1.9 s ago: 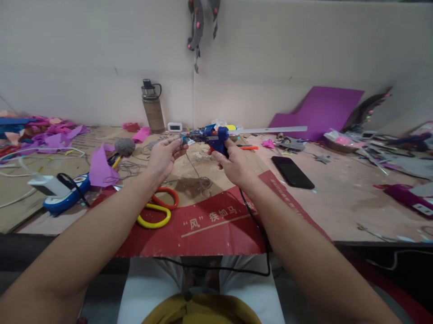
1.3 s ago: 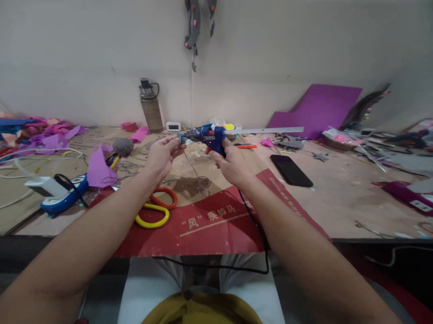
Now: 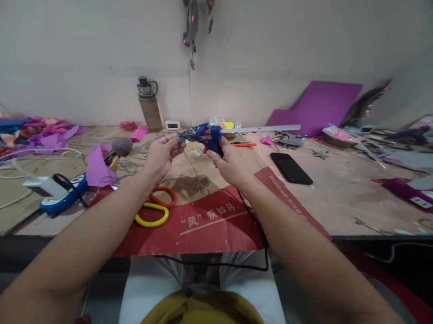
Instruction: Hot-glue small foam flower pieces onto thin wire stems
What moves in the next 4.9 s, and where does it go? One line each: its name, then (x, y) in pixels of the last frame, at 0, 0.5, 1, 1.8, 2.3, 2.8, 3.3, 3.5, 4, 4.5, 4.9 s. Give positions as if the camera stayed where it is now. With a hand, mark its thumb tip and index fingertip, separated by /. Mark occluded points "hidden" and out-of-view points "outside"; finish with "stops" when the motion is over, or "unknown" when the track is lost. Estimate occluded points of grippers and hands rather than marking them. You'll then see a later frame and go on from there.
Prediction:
blue hot glue gun: (209, 135) (210, 135) (210, 135) (224, 136) (227, 147) (231, 159) stops
small grey-blue foam piece on a thin strand: (181, 138) (181, 138) (181, 138) (179, 136) (185, 138) (183, 138) (186, 140) (186, 142) (187, 144) (193, 146) (190, 147)
left hand: (179, 138)/(179, 138) (178, 138)/(178, 138) (179, 137)/(178, 138) (177, 137)/(176, 137) (182, 141)/(181, 140) (182, 140)/(178, 139) (186, 142)/(183, 142) (186, 143)/(183, 143) (187, 145)/(186, 145) (192, 148)/(193, 145) (189, 148)/(188, 151)
right hand: (208, 151)/(205, 139) (209, 150)/(204, 139) (209, 150)/(205, 137) (219, 145)/(221, 143) (213, 145)/(216, 140) (188, 144)/(191, 146) (192, 140)/(194, 145) (192, 140)/(194, 146) (193, 141)/(195, 144) (198, 142)/(198, 147) (194, 145)/(195, 145)

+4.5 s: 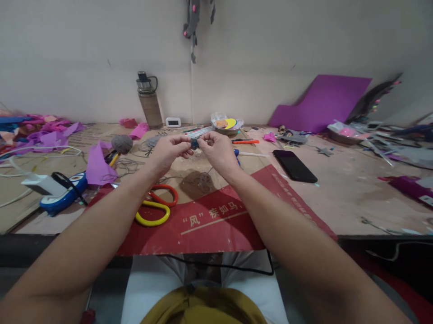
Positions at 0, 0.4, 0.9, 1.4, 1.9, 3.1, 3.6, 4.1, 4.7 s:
small grey-blue foam piece on a thin strand: (194, 143) (191, 144) (189, 143) (193, 145) (194, 151) (181, 134) (191, 139) (176, 136) (176, 137)
left hand: (193, 145)/(194, 143) (190, 145)/(190, 148) (189, 142)/(189, 144) (194, 143)/(193, 146) (193, 151)/(193, 151) (180, 134)/(176, 137) (193, 141)/(190, 144) (176, 136)/(173, 141) (176, 136)/(172, 141)
right hand: (199, 139)/(200, 144) (195, 143)/(196, 142) (194, 144)/(198, 150) (196, 143)/(198, 147) (197, 150)/(201, 154) (195, 146)/(189, 147) (195, 145)/(195, 146) (192, 147)/(194, 147) (196, 145)/(200, 142)

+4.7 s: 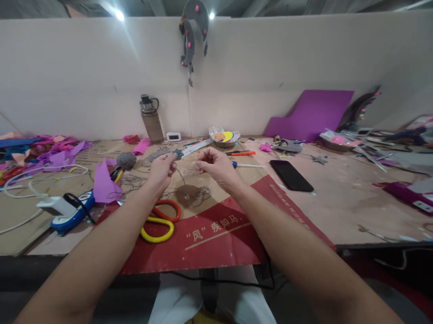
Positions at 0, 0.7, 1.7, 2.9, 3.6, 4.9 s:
blue hot glue gun: (233, 166) hidden (227, 163) (206, 154) stops
right hand: (197, 162)/(201, 159) (201, 151)/(205, 154) (224, 168)/(225, 171) (209, 168)/(203, 157) stops

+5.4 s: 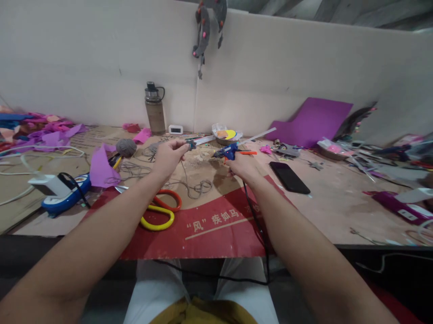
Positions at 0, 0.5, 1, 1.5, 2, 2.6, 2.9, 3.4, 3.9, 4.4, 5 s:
blue hot glue gun: (229, 152) (239, 165) stops
small grey-blue foam piece on a thin strand: (191, 144) (191, 142) (194, 146) (193, 146) (197, 148) (198, 151) (198, 153) (195, 148) (197, 149) (200, 155) (198, 153)
left hand: (190, 144)/(189, 146) (187, 144)/(188, 145) (190, 147)/(191, 147) (190, 147)/(190, 149) (198, 148)/(198, 147) (200, 152)/(197, 149) (199, 153)/(197, 153) (196, 148)/(193, 149) (198, 151)/(196, 151) (200, 155)/(199, 155) (198, 152)/(196, 155)
right hand: (227, 163)/(227, 163) (191, 151)/(200, 146) (199, 145)/(201, 150) (196, 148)/(198, 156) (201, 146)/(204, 156) (202, 146)/(203, 156) (201, 146)/(201, 155) (198, 150)/(200, 158) (200, 150)/(202, 150) (202, 154)/(204, 157) (202, 152)/(203, 156)

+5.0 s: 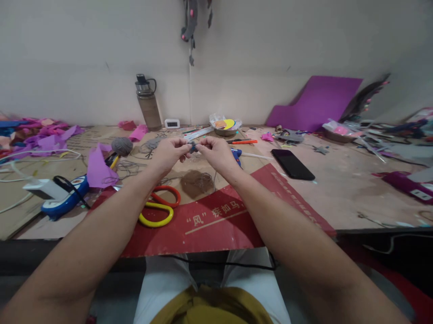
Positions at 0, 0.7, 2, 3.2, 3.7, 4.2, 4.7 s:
blue hot glue gun: (236, 156) (236, 156) hidden (229, 155) (224, 146) (217, 133) (214, 136)
small grey-blue foam piece on a thin strand: (194, 147) (191, 145) (167, 126) (174, 129) (177, 130) (180, 133) (182, 134)
left hand: (193, 146)/(191, 149) (193, 146)/(189, 147) (167, 128)/(166, 128) (172, 130)/(172, 130) (177, 131)/(174, 133) (180, 134)/(180, 136) (182, 134)/(182, 136)
right hand: (197, 145)/(198, 149) (197, 144)/(198, 145) (192, 147)/(197, 149) (235, 144)/(234, 144) unknown

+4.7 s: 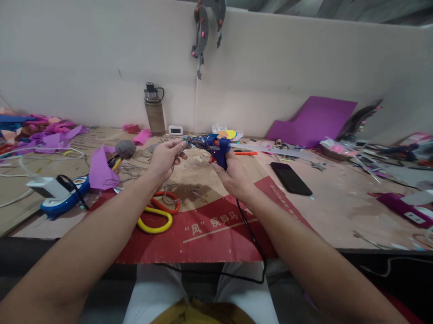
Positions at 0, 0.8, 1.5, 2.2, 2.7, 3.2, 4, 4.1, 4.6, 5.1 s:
blue hot glue gun: (218, 147) (216, 147) (216, 148) (230, 148) (237, 168) stops
small grey-blue foam piece on a thin strand: (187, 142) (186, 141) (187, 143) (183, 142) (191, 143) (188, 140) (193, 142) (194, 143) (196, 147) (197, 150)
left hand: (187, 142)/(187, 144) (186, 142)/(186, 144) (188, 143)/(186, 145) (183, 142)/(182, 144) (189, 146)/(187, 146) (187, 142)/(187, 141) (192, 144)/(192, 143) (193, 145)/(193, 144) (196, 149)/(195, 149) (198, 150)/(197, 151)
right hand: (214, 163)/(213, 157) (213, 164)/(211, 152) (213, 163)/(211, 151) (224, 159)/(228, 156) (219, 151)/(223, 152) (186, 149)/(193, 153) (197, 145)/(200, 148) (199, 143)/(201, 147) (200, 142)/(199, 149) (200, 142)/(199, 150)

